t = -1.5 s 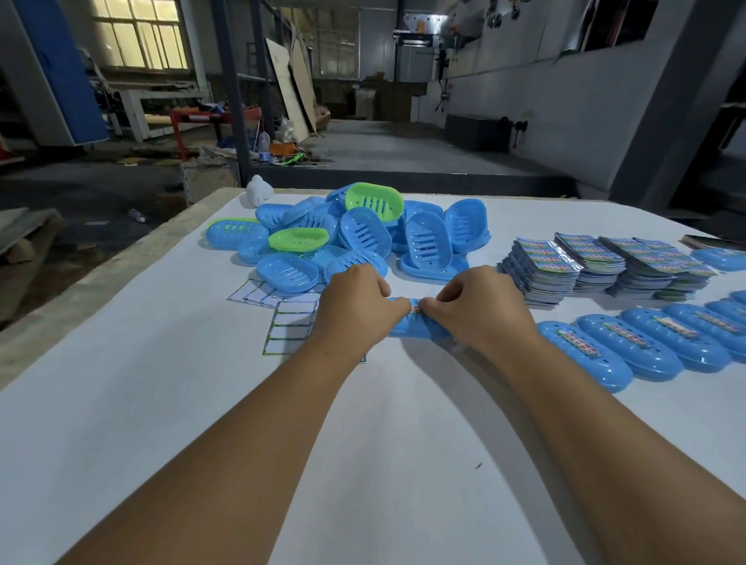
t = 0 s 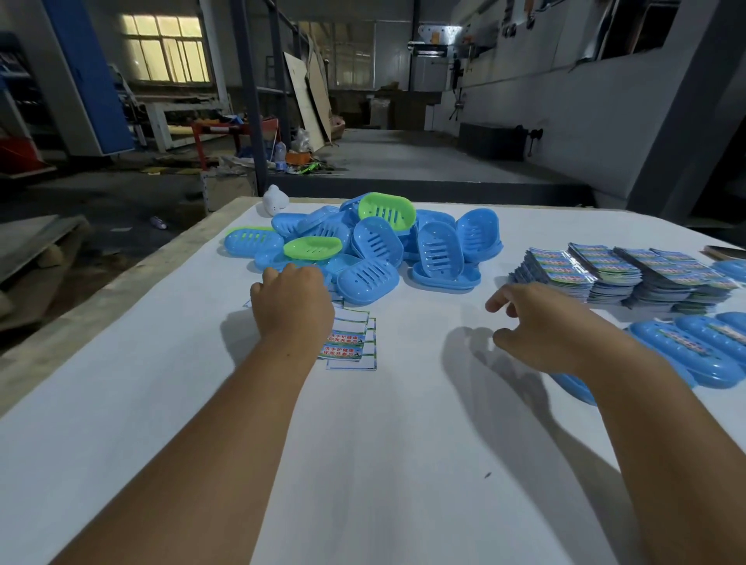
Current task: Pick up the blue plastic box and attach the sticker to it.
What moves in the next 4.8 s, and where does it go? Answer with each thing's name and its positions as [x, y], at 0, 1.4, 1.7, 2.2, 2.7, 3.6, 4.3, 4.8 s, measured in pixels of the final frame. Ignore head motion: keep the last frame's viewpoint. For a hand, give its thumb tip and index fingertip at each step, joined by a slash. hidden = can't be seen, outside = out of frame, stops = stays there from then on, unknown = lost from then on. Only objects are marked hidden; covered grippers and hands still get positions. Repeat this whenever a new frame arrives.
blue plastic soap box: [291, 268] [431, 336] stops
partly used sticker sheet: [345, 334] [378, 303] [416, 301] [428, 296] [427, 289] [401, 282] [408, 286] [344, 328]
small colorful sticker: [345, 339] [378, 312] [416, 311] [428, 305] [426, 302] [433, 299] stops
small colorful sticker: [342, 352] [375, 332] [418, 333] [429, 328] [428, 323] [399, 316] [361, 334] [336, 345]
left hand: [312, 280]/[312, 276] [375, 282]/[361, 294] [406, 282]/[403, 296] [404, 303]/[408, 315] [408, 296]/[409, 310] [369, 275]/[367, 287] [377, 262]/[377, 267] [314, 317]/[311, 296]
right hand: [496, 332]/[487, 304] [430, 305]/[434, 277] [432, 298]/[432, 276] [438, 294]/[453, 288] [429, 298]/[436, 323] [453, 299]/[452, 314] [455, 297]/[458, 313] [454, 309]/[455, 324]

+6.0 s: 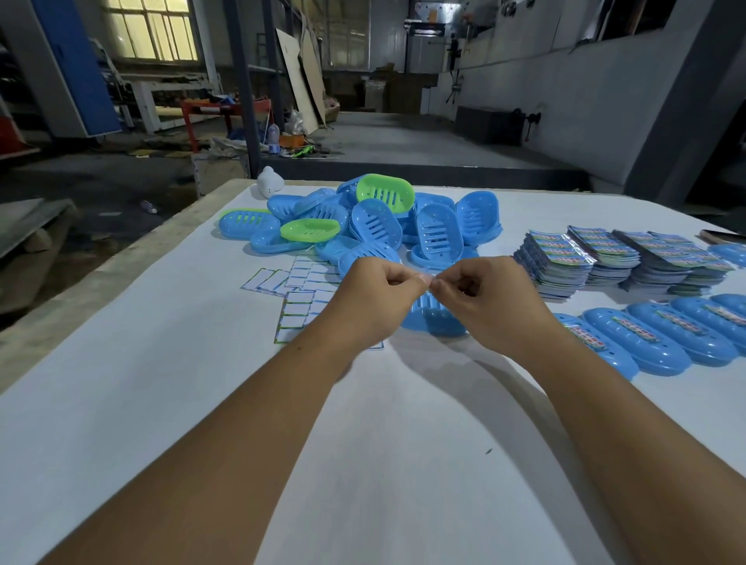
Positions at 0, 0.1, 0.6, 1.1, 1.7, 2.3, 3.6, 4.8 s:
blue plastic soap box: [367, 255] [367, 255] [367, 255] [367, 255] [367, 255] [367, 255] [377, 261] [431, 325]
small colorful sticker: [429, 281] [430, 283] [432, 274] [436, 284] [435, 291] [435, 301] hidden hidden
left hand: [427, 273]/[434, 287] [430, 274]/[439, 289] [421, 266]/[421, 281] [423, 274]/[415, 293] [427, 283]/[419, 300] [426, 291]/[409, 307] [374, 275]/[358, 242] [345, 299]/[324, 290]
right hand: [431, 280]/[439, 298] [424, 281]/[433, 296] [442, 267]/[447, 285] [451, 269]/[466, 302] [446, 284]/[460, 304] [441, 298]/[461, 316] [527, 323]/[501, 302] [473, 276]/[455, 277]

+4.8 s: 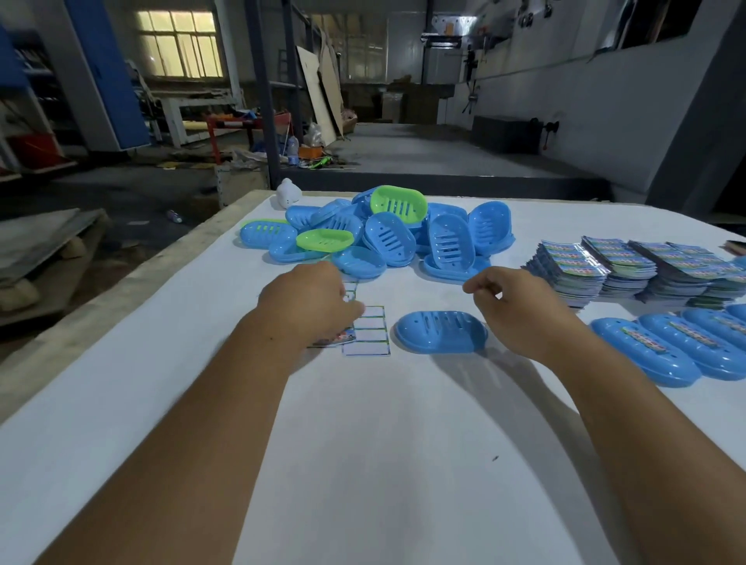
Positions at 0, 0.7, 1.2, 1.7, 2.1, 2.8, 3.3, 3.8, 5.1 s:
partly used sticker sheet: [340, 319] [349, 295] [428, 271] [431, 271] [433, 274] [396, 277] [408, 295] [398, 271] [331, 304]
small colorful sticker: [336, 338] [342, 322] [426, 302] [432, 300] [430, 304] [435, 300] [438, 297] [435, 289] [446, 292]
left hand: [357, 306]/[338, 298] [353, 301]/[335, 262] [411, 282]/[407, 276] [416, 303]/[414, 277] [423, 302]/[421, 278] [364, 297]/[375, 271] [424, 308]/[418, 295] [406, 295]/[405, 273] [445, 287]/[446, 300]
right hand: [483, 286]/[465, 287] [468, 288]/[463, 264] [440, 295]/[443, 287] [442, 292]/[456, 280] [429, 300]/[439, 320] [463, 301]/[465, 318] [458, 292]/[459, 307] [458, 283]/[457, 298] [450, 289]/[464, 313]

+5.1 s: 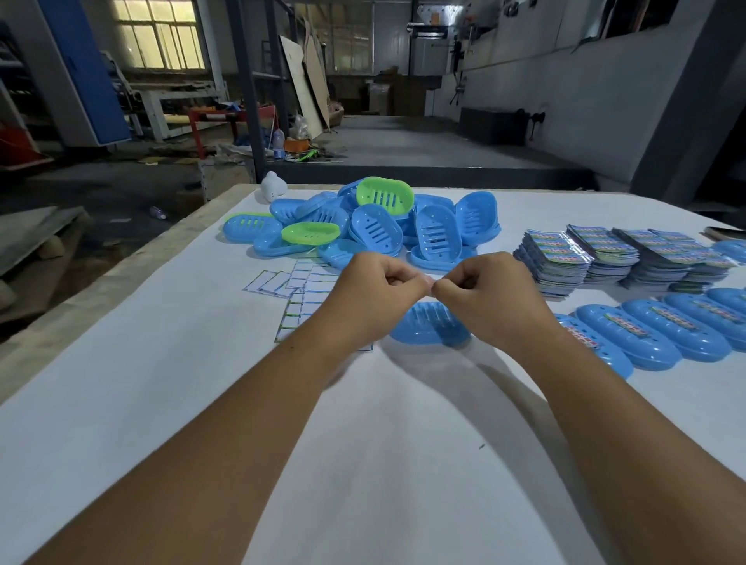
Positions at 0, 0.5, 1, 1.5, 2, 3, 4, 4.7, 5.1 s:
blue plastic soap box: [342, 253] [342, 253] [342, 253] [342, 253] [342, 253] [351, 249] [427, 261] [438, 310] [437, 312]
small colorful sticker: [431, 283] [424, 275] [429, 290] [426, 312] [420, 313] hidden hidden hidden hidden
left hand: [430, 278]/[431, 291] [424, 274]/[426, 278] [413, 283]/[405, 299] [413, 304]/[397, 318] [404, 282]/[389, 299] [368, 269]/[364, 272] [374, 246]/[387, 252] [423, 306]/[420, 293] [426, 306]/[420, 290]
right hand: [435, 280]/[450, 303] [430, 279]/[432, 302] [446, 283]/[460, 304] [431, 303]/[449, 321] [423, 302]/[440, 283] [532, 317]/[506, 296] [420, 287]/[437, 228] [460, 284]/[463, 253] [557, 270]/[552, 283]

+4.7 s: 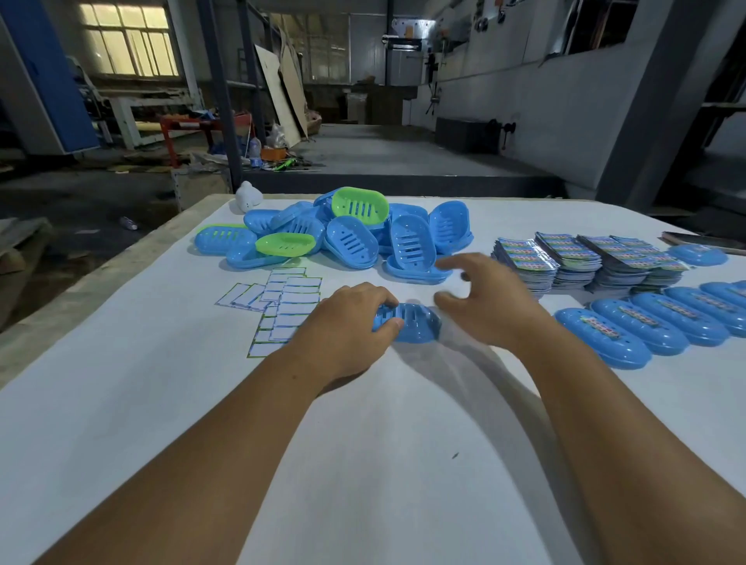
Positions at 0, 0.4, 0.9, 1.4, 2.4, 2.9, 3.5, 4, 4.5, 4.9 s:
blue plastic soap box: [408, 323] [406, 324] [371, 330] stops
colorful sticker sheet: [520, 249] [519, 249] [460, 265] [390, 299] [411, 326] [416, 328] [387, 299] [377, 298] [395, 286] [400, 317]
left hand: [398, 316]/[395, 303] [401, 316]/[395, 300] [384, 261]/[384, 294] [378, 276]/[372, 298] [387, 282]/[390, 295] [391, 289]/[395, 295] [374, 279]/[370, 268] [366, 276]/[372, 264] [378, 257]/[360, 258] [397, 272]/[388, 264]
right hand: [433, 293]/[436, 263] [526, 278]/[522, 290] [441, 262]/[441, 264] [397, 267]/[410, 261] [395, 280]/[393, 293] [405, 288]/[405, 308] [423, 263]/[418, 273] [408, 283]/[402, 298] [417, 280]/[429, 262] [387, 300]/[387, 291]

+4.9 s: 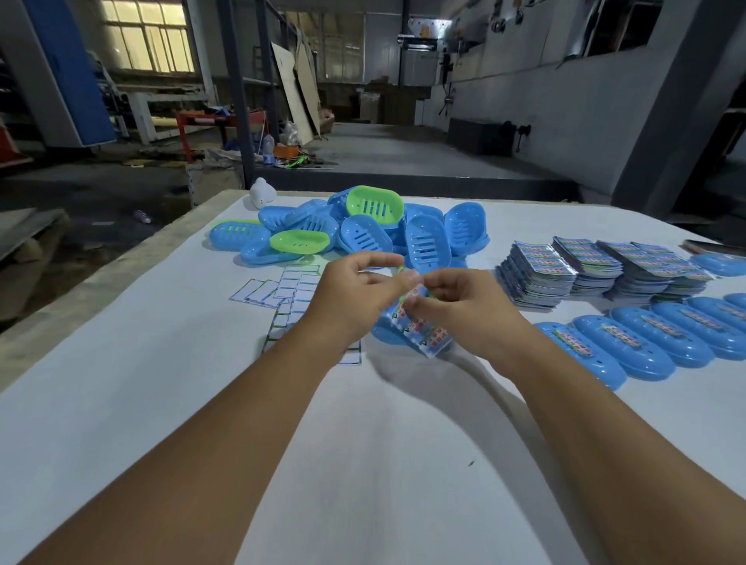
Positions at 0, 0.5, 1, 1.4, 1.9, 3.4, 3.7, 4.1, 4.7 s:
colorful sticker sheet: [418, 318] [425, 302] [428, 317] [429, 320] [427, 318] [415, 301] [439, 304] [397, 322] [349, 358]
small colorful sticker: hidden [418, 270] [411, 282] [417, 285] [412, 283] [397, 266] [397, 275] [364, 236] [413, 288]
left hand: [415, 272]/[406, 264] [389, 269]/[396, 279] [402, 277]/[411, 282] [419, 298]/[418, 278] [417, 289]/[414, 276] [383, 263]/[383, 276] [376, 269]/[365, 285] [352, 232]/[342, 247] [399, 272]/[347, 252]
right hand: [404, 300]/[403, 291] [417, 288]/[427, 266] [413, 277]/[405, 286] [418, 276]/[408, 284] [420, 277]/[404, 284] [447, 266]/[436, 281] [459, 270]/[451, 286] [415, 286]/[409, 303] [420, 292]/[429, 307]

